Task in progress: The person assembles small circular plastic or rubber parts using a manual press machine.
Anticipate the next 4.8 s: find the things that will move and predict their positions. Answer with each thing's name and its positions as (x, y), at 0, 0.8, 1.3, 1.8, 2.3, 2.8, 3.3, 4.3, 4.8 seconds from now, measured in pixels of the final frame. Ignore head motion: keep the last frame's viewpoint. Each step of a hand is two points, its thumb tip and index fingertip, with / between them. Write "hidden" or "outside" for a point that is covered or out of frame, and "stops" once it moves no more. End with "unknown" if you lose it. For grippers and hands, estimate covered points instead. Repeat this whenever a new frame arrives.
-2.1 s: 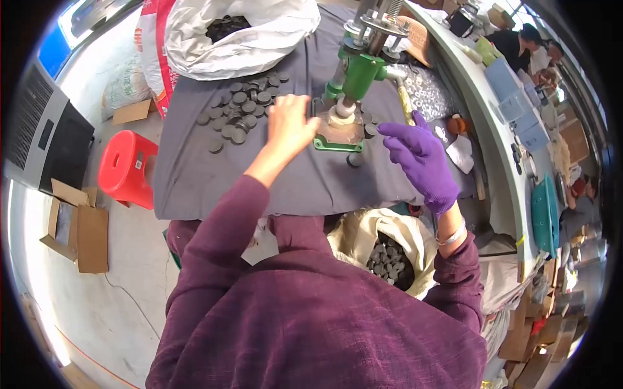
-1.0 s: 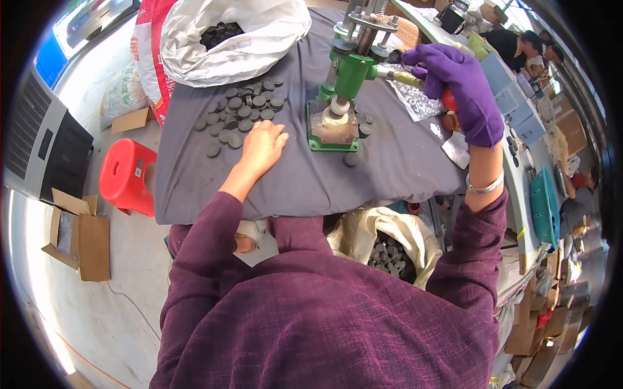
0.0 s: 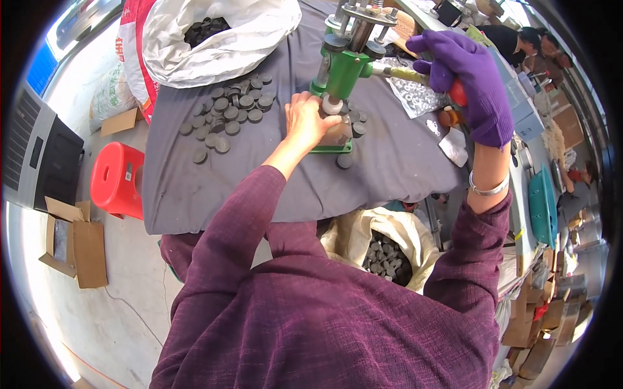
press lever with red knob: (409, 75) (398, 99) (401, 77) (405, 76) (400, 79) (393, 101) (395, 83) (411, 77) (407, 78)
small black disc: hidden hidden (262, 144) (314, 116) (324, 111) hidden hidden hidden hidden
small black disc: hidden hidden hidden hidden hidden hidden hidden (291, 129) (325, 110)
left hand: (337, 120)/(322, 107) (258, 127)/(248, 115) (263, 151)/(254, 142) (321, 127)/(311, 112) (337, 119)/(320, 107) (290, 121)/(277, 97) (264, 136)/(248, 113) (297, 138)/(285, 124) (336, 120)/(323, 109)
right hand: (434, 38)/(416, 38) (394, 132)/(388, 128) (438, 57)/(419, 50) (437, 50)/(417, 45) (427, 74)/(414, 79) (381, 142)/(380, 138) (419, 93)/(405, 92) (441, 41)/(420, 42) (439, 56)/(419, 54)

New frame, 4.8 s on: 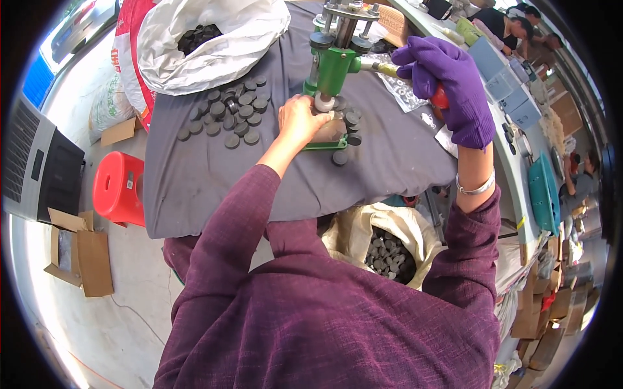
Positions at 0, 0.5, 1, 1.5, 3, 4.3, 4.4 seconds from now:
press lever with red knob: (392, 70) (386, 93) (387, 71) (389, 65) (389, 73) (391, 65) (387, 66)
left hand: (329, 118)/(316, 108) (319, 118)/(307, 101) (268, 147)/(262, 141) (277, 145)/(271, 127) (238, 137)/(227, 133) (305, 121)/(296, 91) (309, 119)/(299, 87)
right hand: (422, 45)/(402, 46) (378, 133)/(376, 131) (415, 50)/(397, 50) (419, 29)/(398, 26) (415, 58)/(398, 60) (413, 42)/(395, 41) (408, 42)/(392, 41)

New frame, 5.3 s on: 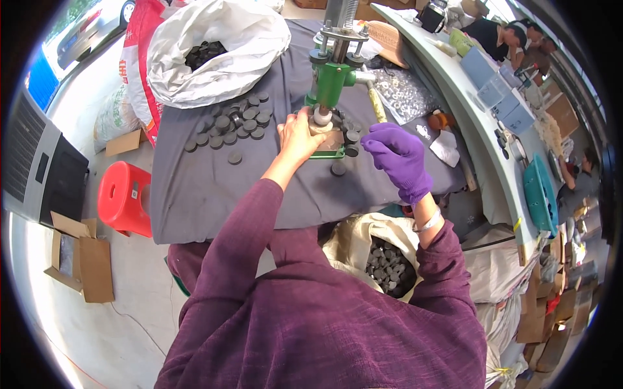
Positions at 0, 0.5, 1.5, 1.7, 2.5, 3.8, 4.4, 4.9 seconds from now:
press lever with red knob: (377, 105) (383, 110) (392, 114) (394, 114) (389, 84) (394, 85) (391, 87) (380, 109)
small black disc: hidden hidden hidden hidden (254, 147) (273, 154) (315, 136) (313, 133)
left hand: (324, 138)/(308, 108) (320, 148)/(305, 119) (271, 113)/(265, 102) (270, 124)/(266, 109) (248, 149)/(251, 136) (278, 161)/(268, 147) (321, 143)/(311, 128) (326, 141)/(313, 126)
right hand: (370, 145)/(366, 142) (398, 138)/(391, 139) (373, 153)/(368, 152) (372, 148)/(366, 151) (417, 37)/(400, 26) (421, 40)/(400, 37) (420, 35)/(403, 37) (388, 144)/(380, 142)

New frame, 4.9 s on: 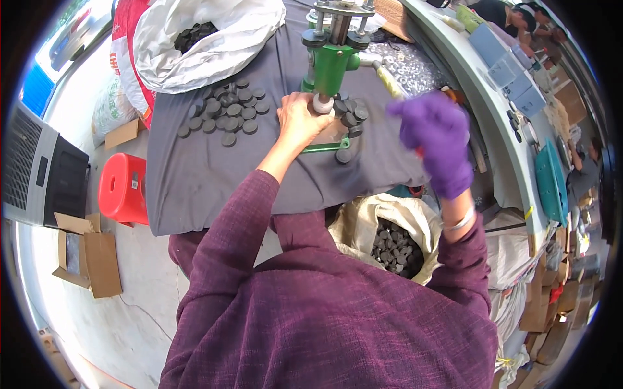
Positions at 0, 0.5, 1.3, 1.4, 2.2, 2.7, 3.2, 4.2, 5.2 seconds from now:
press lever with red knob: (391, 84) (393, 76) (390, 83) (392, 79) (393, 92) (390, 83) (403, 94) (396, 91) (397, 66)
small black disc: hidden hidden (232, 136) (232, 136) (232, 136) (233, 134) (228, 137) (226, 140) (321, 110)
left hand: (331, 118)/(317, 102) (259, 138)/(260, 130) (312, 123)/(301, 91) (314, 122)/(303, 90) (316, 116)/(303, 86) (236, 141)/(227, 131) (231, 143)/(220, 133) (229, 145)/(217, 136) (332, 117)/(318, 103)
right hand: (400, 123)/(391, 121) (419, 92)/(406, 91) (411, 111)/(401, 114) (415, 102)/(404, 103) (390, 144)/(386, 143) (415, 115)/(403, 114) (380, 154)/(384, 151) (368, 157)/(369, 150) (421, 52)/(404, 54)

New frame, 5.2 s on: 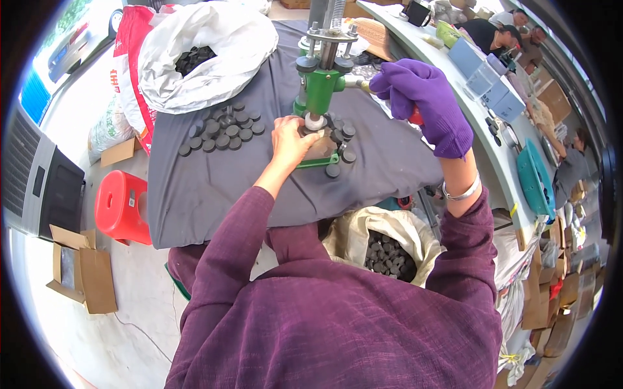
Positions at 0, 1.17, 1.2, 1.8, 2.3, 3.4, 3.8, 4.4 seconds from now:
press lever with red knob: (371, 87) (370, 88) (374, 88) (371, 87) (371, 86) (375, 110) (363, 108) (367, 109)
small black disc: hidden hidden hidden (274, 143) (306, 127) hidden hidden hidden
left hand: (318, 137)/(304, 124) (260, 142)/(262, 129) (261, 140)/(264, 125) (274, 149)/(272, 138) (309, 137)/(301, 121) (253, 105)/(238, 101) (247, 118)/(236, 112) (210, 116)/(202, 114)
right hand: (390, 72)/(376, 75) (387, 83)/(378, 93) (389, 74)/(379, 85) (392, 65)/(377, 71) (393, 61)/(380, 74) (365, 159)/(365, 155) (351, 160)/(351, 156) (363, 156)/(362, 152)

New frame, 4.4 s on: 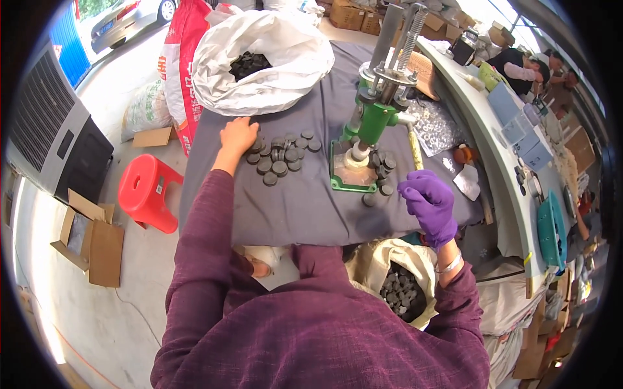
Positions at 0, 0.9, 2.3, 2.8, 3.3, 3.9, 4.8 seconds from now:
press lever with red knob: (416, 150) (417, 148) (419, 152) (426, 132) (425, 132) (418, 148) (425, 130)
small black disc: hidden hidden (317, 195) (342, 166) (354, 153) hidden hidden
small black disc: hidden hidden (268, 150) (268, 150) (268, 150) (268, 150) (293, 140)
left hand: (259, 124)/(251, 120) (276, 153)/(276, 149) (317, 204)/(313, 188) (345, 174)/(339, 160) (363, 164)/(352, 150) (358, 161)/(350, 141) (295, 151)/(286, 136)
right hand: (404, 192)/(404, 189) (406, 188)/(405, 185) (410, 190)/(409, 187) (442, 127)/(431, 132) (444, 121)/(431, 126) (402, 191)/(404, 189) (445, 113)/(430, 115)

